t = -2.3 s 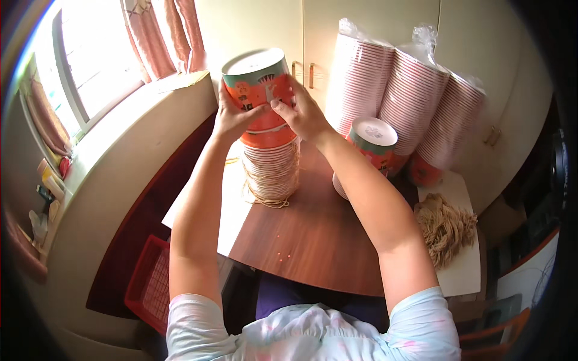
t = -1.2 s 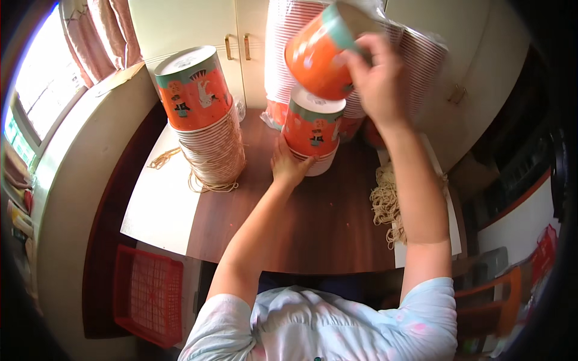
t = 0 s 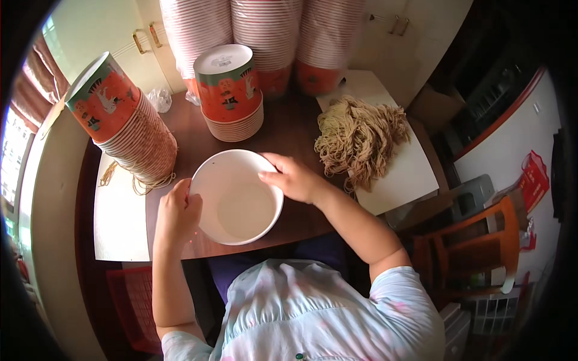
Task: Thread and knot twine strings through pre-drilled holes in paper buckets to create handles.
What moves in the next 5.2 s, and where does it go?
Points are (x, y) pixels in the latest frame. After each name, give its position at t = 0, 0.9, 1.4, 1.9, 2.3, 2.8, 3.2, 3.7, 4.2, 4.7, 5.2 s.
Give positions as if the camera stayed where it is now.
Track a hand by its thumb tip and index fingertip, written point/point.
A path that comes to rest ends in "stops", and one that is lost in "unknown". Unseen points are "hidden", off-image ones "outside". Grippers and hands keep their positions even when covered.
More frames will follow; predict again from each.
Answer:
orange and green paper bucket: (236, 197) (230, 202) (230, 202) (230, 202) (230, 202) (230, 202) (230, 202) (230, 202) (230, 202) (237, 198) (263, 204)
piece of twine: hidden (345, 75) (241, 28) (261, 74) (278, 107) (250, 166) (275, 198) (249, 186) (240, 188) (225, 156) (285, 170)
left hand: (192, 198)/(193, 185) (173, 188)/(167, 171) (234, 109)/(244, 90) (268, 135)/(270, 116) (251, 119)/(260, 129) (224, 139)/(229, 153) (250, 171)/(248, 184) (231, 182)/(247, 197) (237, 192)/(239, 198) (197, 177)/(195, 161) (217, 201)/(217, 193)
right hand: (258, 171)/(249, 161) (339, 58)/(341, 63) (254, 19)/(252, 31) (269, 67)/(269, 74) (306, 106)/(307, 107) (351, 129)/(343, 106) (247, 171)/(233, 153) (254, 185)/(252, 180) (248, 188)/(243, 185) (226, 158)/(228, 161) (228, 188)/(234, 191)

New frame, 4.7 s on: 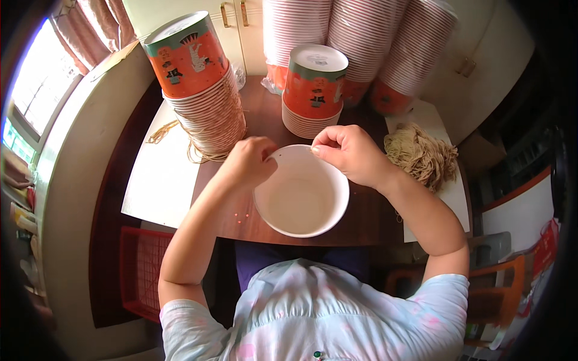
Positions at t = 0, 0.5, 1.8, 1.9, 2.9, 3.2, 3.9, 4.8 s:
orange and green paper bucket: (301, 190) (326, 202) (331, 168) (330, 168) stops
piece of twine: (313, 148) (358, 177) (313, 193) (314, 192) (319, 212) (318, 214) (308, 214) (295, 207)
left hand: (272, 160)/(272, 144) (288, 188)/(286, 180) (282, 203)/(285, 206) (283, 204)/(286, 208) (313, 224)/(314, 217) (310, 224)/(310, 211) (304, 221)/(298, 205) (293, 221)/(291, 216)
right hand: (314, 150)/(314, 153) (300, 178)/(304, 183) (332, 213)/(340, 204) (334, 207)/(341, 200) (304, 257)/(300, 247) (330, 222)/(332, 211) (317, 223)/(317, 215) (304, 209)/(297, 204)

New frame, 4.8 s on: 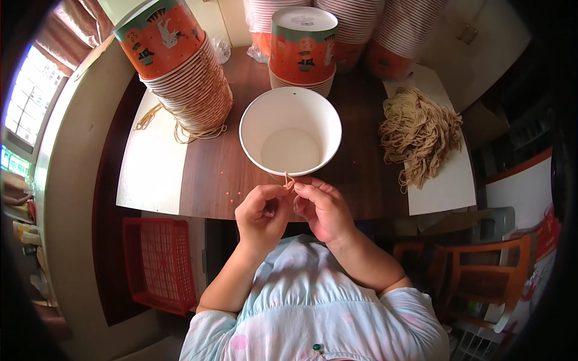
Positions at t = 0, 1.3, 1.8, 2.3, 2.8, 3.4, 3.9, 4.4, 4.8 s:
orange and green paper bucket: (291, 132) (291, 132) (291, 132) (291, 132) (277, 147) (292, 146) stops
piece of twine: (288, 182) (290, 181) (288, 185) (286, 189) (293, 209) (290, 171) (298, 123) (307, 123) (306, 120)
left hand: (286, 199)/(283, 193) (276, 193)/(276, 190) (275, 195)/(274, 190) (278, 211)/(278, 205) (287, 238)/(286, 236) (191, 148)/(206, 119) (255, 136)/(269, 109) (296, 160)/(295, 141) (264, 156)/(271, 163)
right hand: (298, 185)/(290, 179) (306, 185)/(311, 176) (301, 190)/(297, 184) (304, 190)/(302, 181) (295, 195)/(293, 189) (348, 187)/(337, 154) (307, 114)/(304, 120) (307, 115)/(303, 123) (327, 98)/(325, 108)

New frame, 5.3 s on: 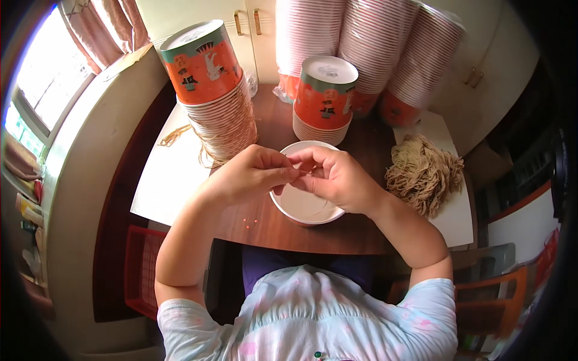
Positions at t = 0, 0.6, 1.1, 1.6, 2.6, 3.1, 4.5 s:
orange and green paper bucket: (310, 183) (331, 200) (337, 204) (336, 205) (325, 177) (324, 171) (324, 171)
piece of twine: (307, 176) (355, 214) (301, 194) (297, 195) (347, 155) (304, 204) (323, 178)
left hand: (293, 173)/(293, 184) (290, 196)/(290, 179) (285, 196)/(291, 191) (287, 199)/(291, 192) (295, 202)/(299, 207) (312, 216)/(316, 211) (296, 222)/(291, 217)
right hand: (294, 181)/(285, 164) (313, 177)/(315, 180) (307, 193)/(311, 196) (304, 192)/(307, 197) (337, 213)/(340, 204) (307, 195)/(301, 192) (307, 223)/(303, 216)

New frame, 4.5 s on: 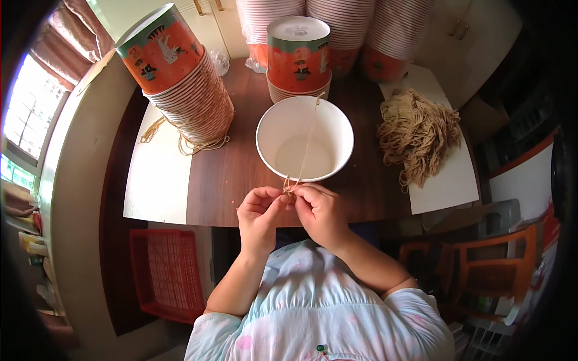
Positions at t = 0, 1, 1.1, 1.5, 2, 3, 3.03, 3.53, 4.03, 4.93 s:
piece of twine: (308, 144) (304, 142) (303, 142) (304, 143) (304, 143) (302, 142) (302, 142) (304, 142) (301, 141) (298, 157)
left hand: (283, 197)/(277, 192) (281, 200)/(280, 194) (281, 199)/(281, 194) (278, 202)/(277, 197) (286, 195)/(287, 192) (293, 195)/(292, 191) (294, 195)/(293, 191) (296, 192)/(296, 189) (290, 196)/(287, 193) (298, 153)/(297, 142)
right hand: (297, 196)/(291, 189) (293, 191)/(284, 186) (297, 190)/(286, 186) (297, 187)/(288, 185) (305, 193)/(306, 193) (307, 196)/(308, 191) (308, 196)/(309, 190) (313, 193)/(314, 193) (314, 200)/(316, 183) (296, 145)/(305, 144)

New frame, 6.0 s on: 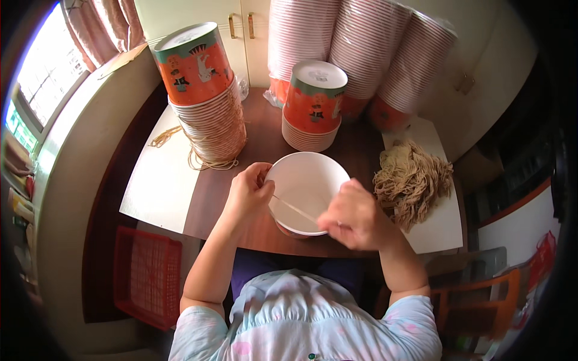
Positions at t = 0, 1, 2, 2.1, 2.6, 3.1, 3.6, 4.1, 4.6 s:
orange and green paper bucket: (308, 194) (160, 30) (193, 62) stops
orange and green paper bucket: (315, 97) (315, 97) (314, 85) (316, 80) (329, 168) (306, 195) (300, 213) (294, 216) (292, 212)
left hand: (271, 181)/(268, 165) (152, 48)/(129, 32) (313, 144)/(278, 113) (314, 144)/(279, 114) (267, 164)/(274, 148) (270, 198)/(265, 178) (265, 189)/(265, 188) (274, 180)/(264, 185) (269, 175)/(269, 171)
right hand: (323, 226)/(328, 221) (168, 50)/outside (320, 79)/(327, 66) (320, 77)/(328, 65) (378, 175)/(370, 174) (348, 193)/(336, 187) (335, 201)/(337, 195) (336, 203)/(340, 203) (333, 197)/(337, 199)

